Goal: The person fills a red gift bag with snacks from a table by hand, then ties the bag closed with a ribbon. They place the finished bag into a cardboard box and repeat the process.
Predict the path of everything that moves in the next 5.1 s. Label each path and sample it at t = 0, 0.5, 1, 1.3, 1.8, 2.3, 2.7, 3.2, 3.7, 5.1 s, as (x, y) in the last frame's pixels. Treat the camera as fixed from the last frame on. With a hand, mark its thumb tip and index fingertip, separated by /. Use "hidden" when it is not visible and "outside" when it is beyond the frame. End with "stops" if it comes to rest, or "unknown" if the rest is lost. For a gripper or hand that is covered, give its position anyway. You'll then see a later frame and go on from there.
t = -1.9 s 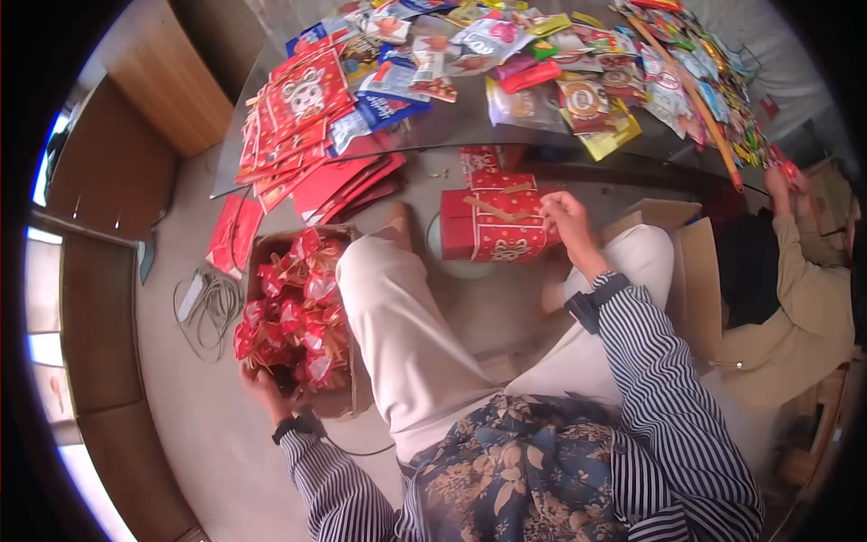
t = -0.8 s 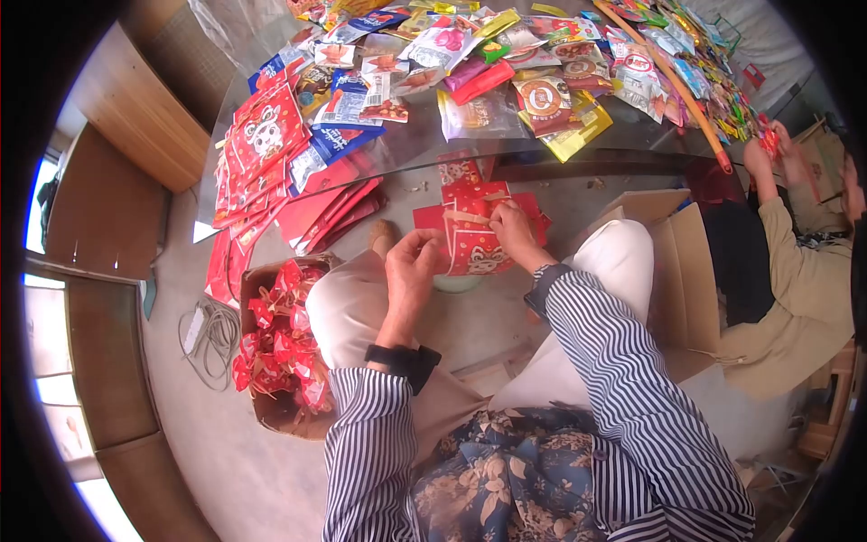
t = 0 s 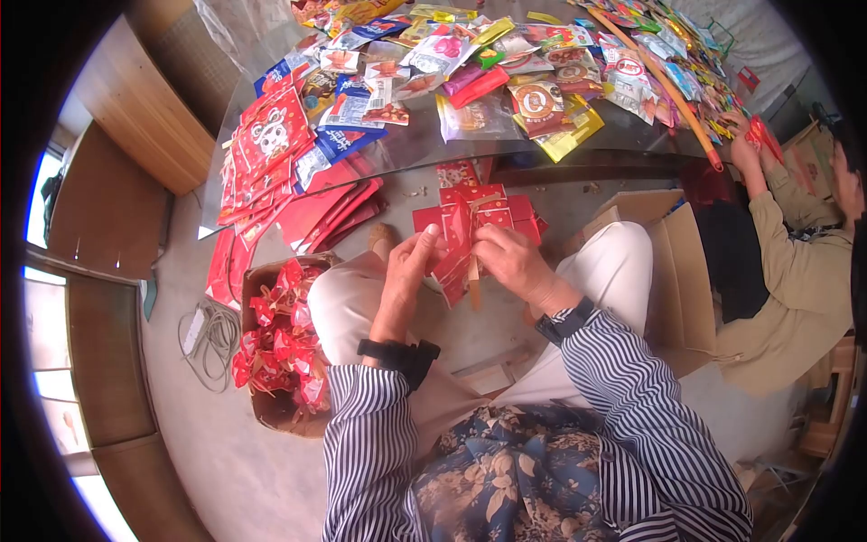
red gift bag with rabbit print and gold ribbon: (457, 252) (451, 265) (449, 280) (454, 272) (460, 256) (476, 268) (466, 274) (478, 274) (480, 288) (462, 212)
left hand: (432, 229)/(444, 244) (439, 250)/(439, 249) (443, 260)/(436, 259) (429, 261)/(422, 257) (492, 301)/(492, 289) (499, 296)/(498, 292) (440, 268)/(434, 265) (441, 296)/(449, 282) (454, 316)/(465, 301) (447, 241)/(447, 232)
right hand: (483, 257)/(480, 252) (479, 265)/(474, 261) (475, 275)/(458, 265) (505, 278)/(493, 267) (489, 271)/(475, 265) (478, 288)/(471, 293) (518, 303)/(498, 278) (513, 300)/(502, 294) (528, 291)/(514, 278) (558, 123)/(570, 116)

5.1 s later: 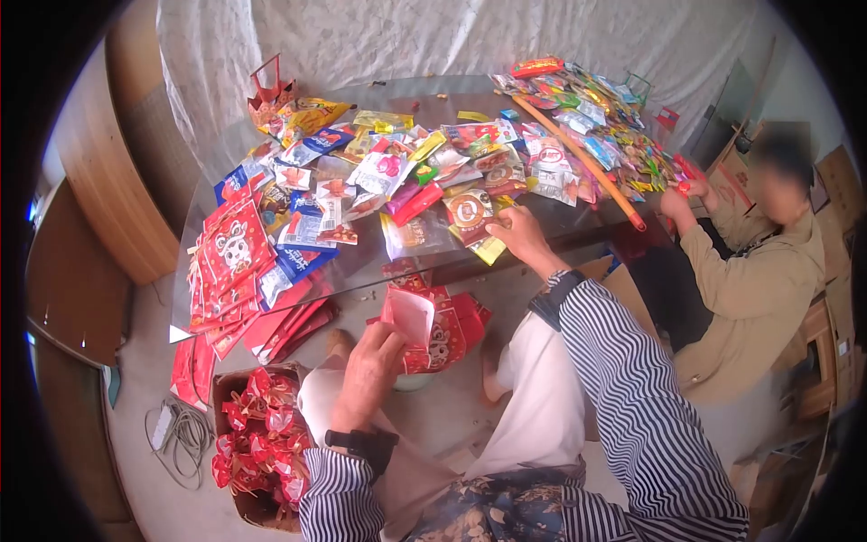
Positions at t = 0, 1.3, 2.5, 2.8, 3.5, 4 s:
brown and white snack packet with round logo: (469, 211) (431, 319) hidden hidden hidden hidden
white snack packet with black lettering: hidden hidden hidden hidden (524, 175) (448, 285)
right hand: (488, 227)/(499, 217) (444, 296)/(440, 293) (492, 220)/(488, 218) (494, 186)/(498, 156) (527, 165)/(526, 163) (498, 277)/(487, 275)

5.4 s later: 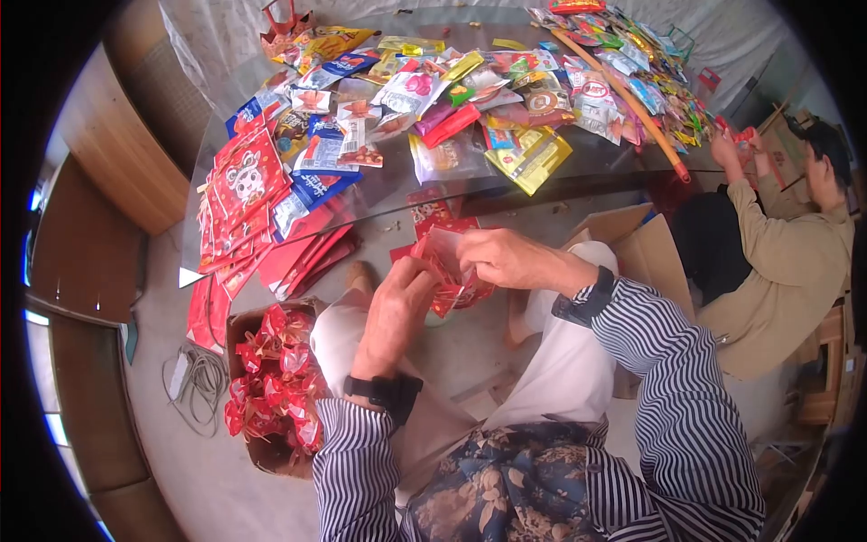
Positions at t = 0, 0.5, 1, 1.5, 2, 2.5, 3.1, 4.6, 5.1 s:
red gift bag with rabbit print and gold ribbon: (448, 268) (450, 272) (459, 267) (462, 271) (446, 266) (440, 270) (470, 274) (455, 284) (442, 287)
left hand: (435, 290)/(436, 279) (426, 303)/(426, 293) (433, 301)/(437, 292) (437, 305)/(445, 291) (447, 304)/(458, 289) (436, 306)/(446, 295) (448, 308)/(447, 298) (422, 305)/(427, 294) (413, 311)/(418, 301)
right hand: (477, 265)/(466, 266) (473, 263)/(473, 258) (489, 256)/(487, 252) (489, 262)/(487, 254) (462, 292)/(452, 286) (448, 289)/(447, 283) (514, 242)/(506, 235) (497, 258)/(496, 265) (487, 265)/(487, 276)

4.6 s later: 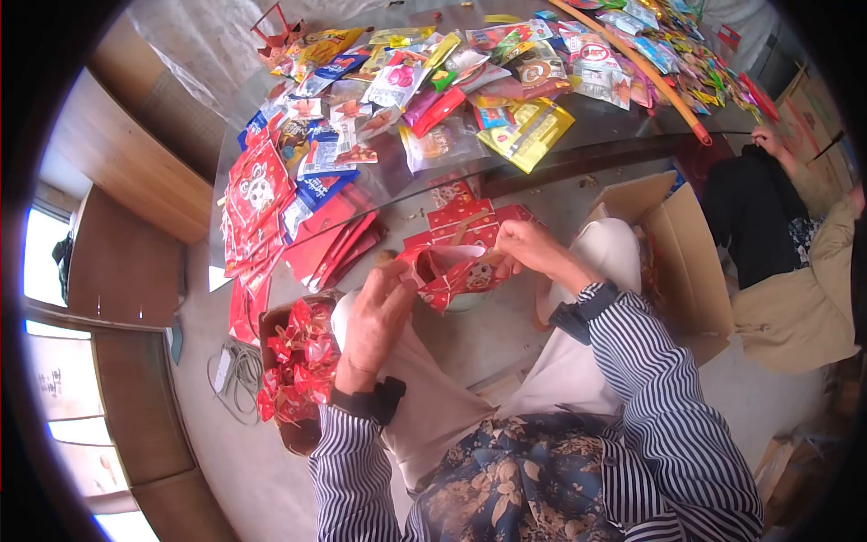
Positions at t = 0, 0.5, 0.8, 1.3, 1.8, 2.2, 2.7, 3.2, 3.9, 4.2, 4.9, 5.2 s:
red gift bag with rabbit print and gold ribbon: (450, 272) (438, 276) (434, 276) (433, 258) (446, 241) (451, 241) (446, 232) (429, 215) (416, 219) (414, 221) (412, 223) (410, 233)
left hand: (412, 295)/(414, 285) (405, 301)/(407, 292) (402, 299)/(406, 288) (399, 275)/(402, 265) (403, 242)/(405, 231) (455, 287)/(449, 295) (431, 256)/(454, 268) (424, 227)/(444, 222) (405, 228)/(421, 223) (403, 228)/(418, 223) (404, 231)/(420, 228) (408, 235)/(425, 231)
right hand: (498, 241)/(498, 249) (487, 250)/(489, 261) (488, 254)/(490, 264) (482, 256)/(473, 232) (472, 247)/(465, 258) (463, 239)/(456, 252) (456, 246)/(448, 263) (454, 270)/(451, 287) (456, 241)/(454, 261) (443, 266)/(446, 272) (439, 278)/(447, 291) (465, 319)/(478, 330)

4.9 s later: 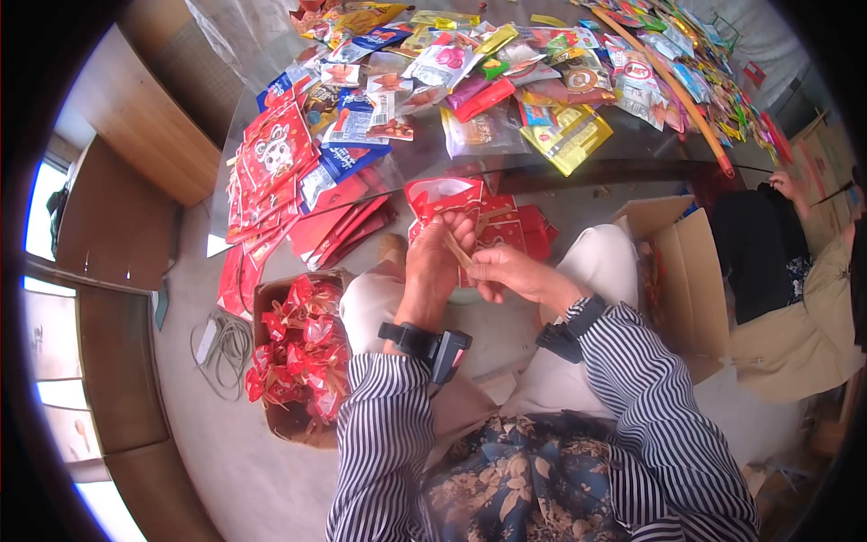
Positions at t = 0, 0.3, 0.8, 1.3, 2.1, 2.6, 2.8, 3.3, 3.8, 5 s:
red gift bag with rabbit print and gold ribbon: (444, 209) (440, 218) (463, 228) (465, 237) (468, 233) (469, 243) (472, 246) (486, 236) (475, 237) (486, 203)
left hand: (433, 216)/(450, 215) (437, 221)/(454, 218) (474, 236)/(490, 245) (476, 244)/(482, 255) (474, 240)/(487, 245) (469, 245)/(485, 248) (471, 252)/(483, 256) (486, 245)/(501, 248) (469, 239)/(485, 240) (476, 231)/(478, 228)
right hand: (468, 269)/(474, 284) (487, 314)/(498, 327) (514, 201)/(515, 193) (493, 222)/(493, 208) (481, 256)/(471, 251) (479, 280)/(480, 282) (481, 292)/(483, 292) (490, 271)/(494, 282) (485, 272)/(487, 283) (504, 224)/(500, 222)

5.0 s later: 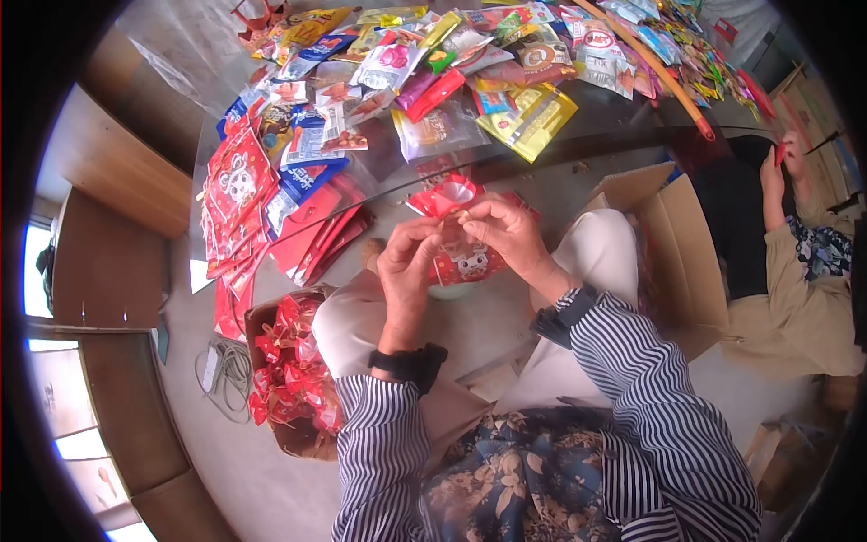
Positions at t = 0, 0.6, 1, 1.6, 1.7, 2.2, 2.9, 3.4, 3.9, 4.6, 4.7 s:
right hand: (467, 225)/(464, 223) (464, 214)/(457, 213) (458, 225)/(445, 216) (452, 234)/(442, 230) (455, 230)/(448, 229) (457, 232)/(458, 230) (460, 224)/(462, 224) (463, 236)/(467, 228) stops

